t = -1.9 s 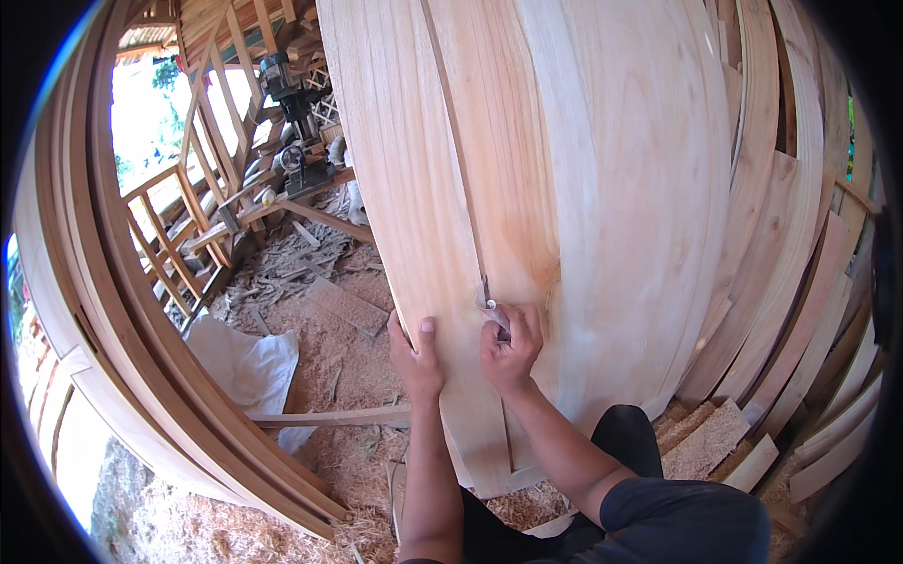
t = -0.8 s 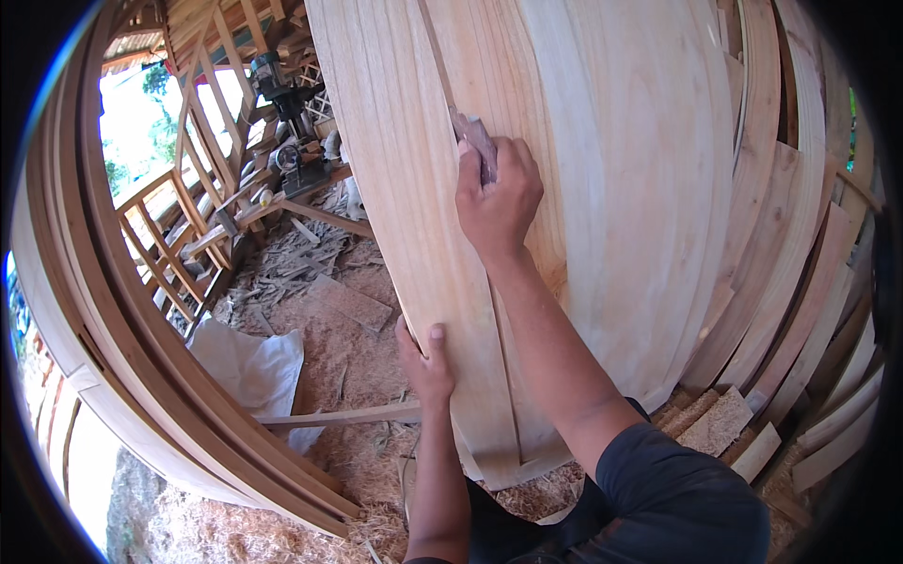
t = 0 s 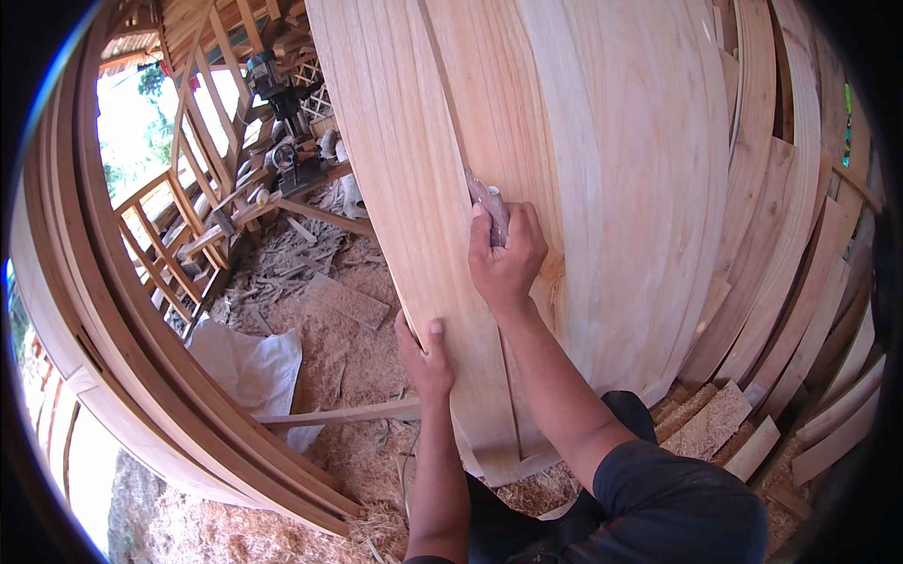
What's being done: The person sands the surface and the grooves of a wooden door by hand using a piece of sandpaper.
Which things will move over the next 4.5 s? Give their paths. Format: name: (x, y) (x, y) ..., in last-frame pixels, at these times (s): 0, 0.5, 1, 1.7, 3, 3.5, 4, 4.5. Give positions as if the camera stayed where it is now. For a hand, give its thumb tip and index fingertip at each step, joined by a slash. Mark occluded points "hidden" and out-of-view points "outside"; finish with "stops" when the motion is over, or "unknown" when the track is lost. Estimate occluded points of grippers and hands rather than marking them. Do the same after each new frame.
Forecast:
folded purple-brown sandpaper: (490, 209) (484, 196) (519, 92) (460, 96) outside (510, 95) (466, 90) (546, 434)
right hand: (483, 218)/(493, 225) (479, 204)/(491, 210) (495, 101)/(497, 106) (455, 106)/(470, 109) outside (486, 90)/(491, 93) (457, 111)/(477, 113) (538, 432)/(543, 429)

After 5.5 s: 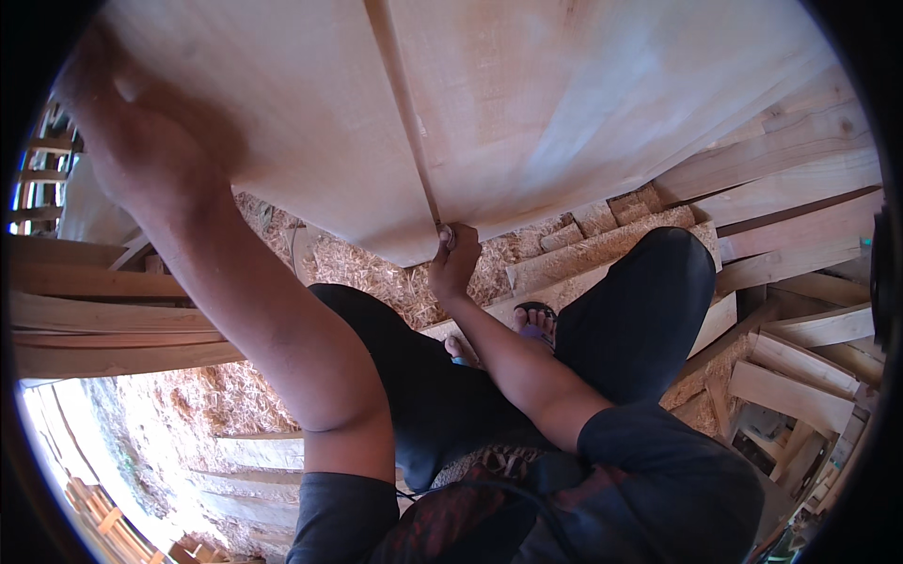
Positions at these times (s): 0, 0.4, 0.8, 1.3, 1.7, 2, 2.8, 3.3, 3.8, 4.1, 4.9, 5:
folded purple-brown sandpaper: (447, 235) (465, 258) (524, 239) (591, 218) (592, 196) (602, 189) (593, 209) (604, 189) (603, 210) (595, 196) stops
right hand: (442, 234)/(446, 225) (468, 259)/(471, 253) (586, 232)/(591, 224) (592, 206)/(591, 208) (598, 186)/(600, 185) (604, 182)/(605, 181) (594, 198)/(592, 195) (610, 182)/(611, 182) (598, 202)/(607, 195) (588, 192)/(613, 181) (600, 187)/(599, 188) (603, 186)/(602, 187)

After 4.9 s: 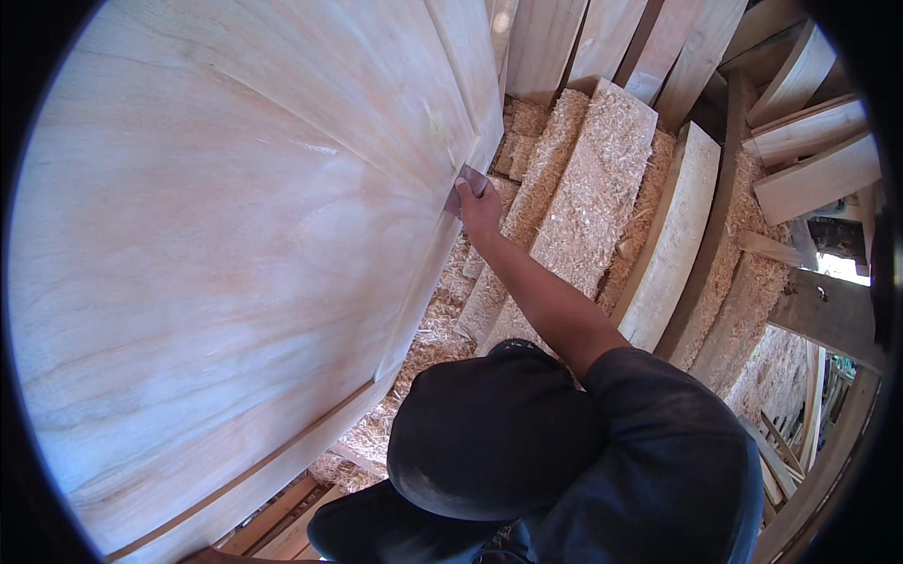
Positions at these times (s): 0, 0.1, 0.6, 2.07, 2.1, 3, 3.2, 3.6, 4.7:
folded purple-brown sandpaper: (467, 188) (469, 182) (467, 183) (488, 154) (488, 154) (489, 153) (488, 154) (494, 144) (464, 157)
right hand: (462, 179)/(466, 177) (463, 177)/(468, 174) (463, 175)/(468, 169) (480, 147)/(478, 147) (482, 145)/(480, 144) (483, 146)/(482, 147) (481, 146)/(481, 148) (482, 137)/(484, 145) (451, 158)/(462, 138)

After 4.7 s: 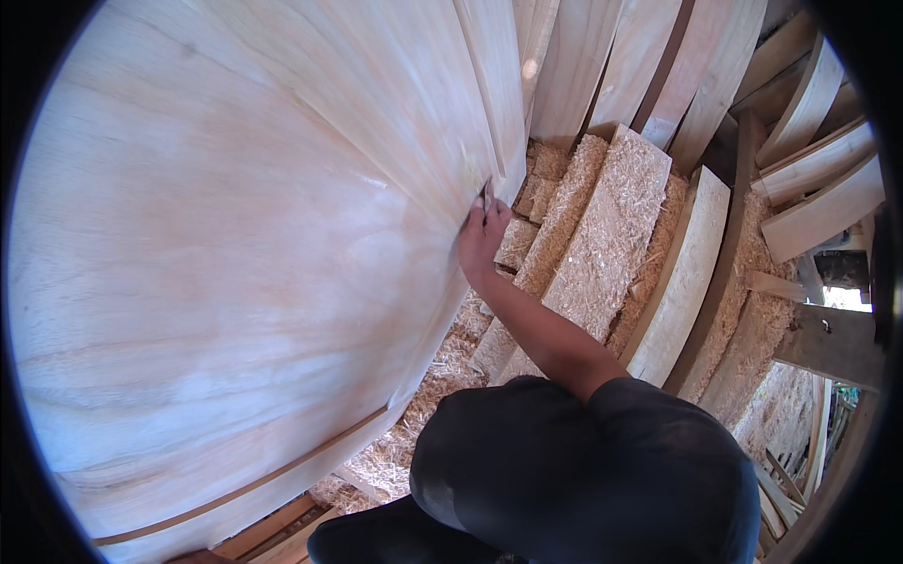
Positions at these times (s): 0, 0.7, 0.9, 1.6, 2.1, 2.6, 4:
folded purple-brown sandpaper: (487, 197) (453, 181) (458, 173) (489, 203) (460, 163) (453, 177) (488, 211)
right hand: (475, 198)/(486, 180) (449, 188)/(455, 157) (452, 190)/(463, 160) (474, 202)/(478, 181) (458, 190)/(461, 167) (461, 201)/(464, 173) (476, 214)/(480, 195)

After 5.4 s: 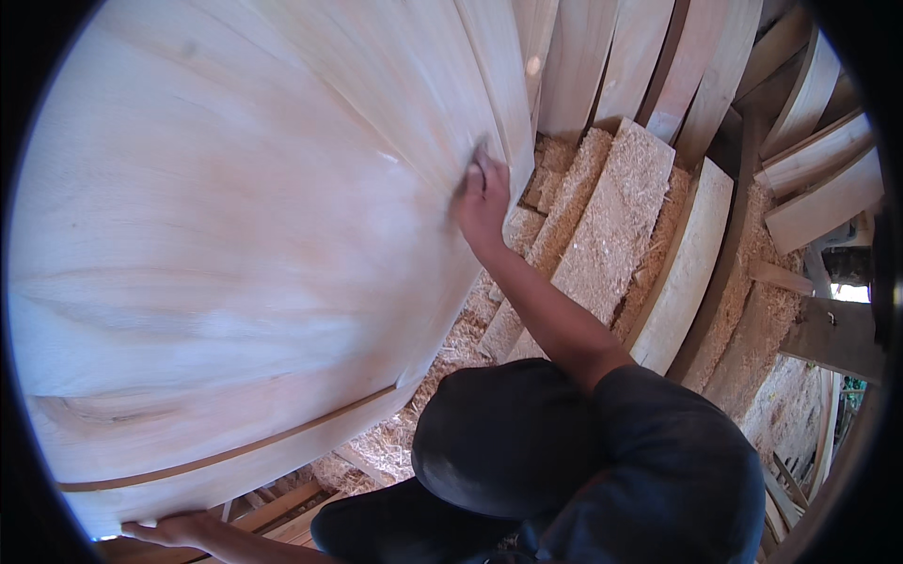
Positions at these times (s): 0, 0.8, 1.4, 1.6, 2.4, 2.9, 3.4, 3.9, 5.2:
folded purple-brown sandpaper: (480, 158) (492, 188) (535, 250) (525, 230) (518, 186) (523, 183) (514, 182) (523, 216) (398, 317)
left hand: (121, 526)/(122, 500) (120, 524)/(119, 497) (124, 529)/(116, 498) (126, 531)/(118, 499) (122, 529)/(113, 497) (120, 529)/(113, 500) (120, 527)/(114, 500) (130, 528)/(128, 498) (104, 417)/(56, 428)
right hand: (474, 179)/(476, 152) (488, 193)/(489, 173) (527, 250)/(524, 242) (518, 223)/(521, 216) (516, 171)/(516, 175) (515, 177)/(514, 180) (514, 177)/(511, 180) (513, 215)/(515, 212) (384, 329)/(385, 309)

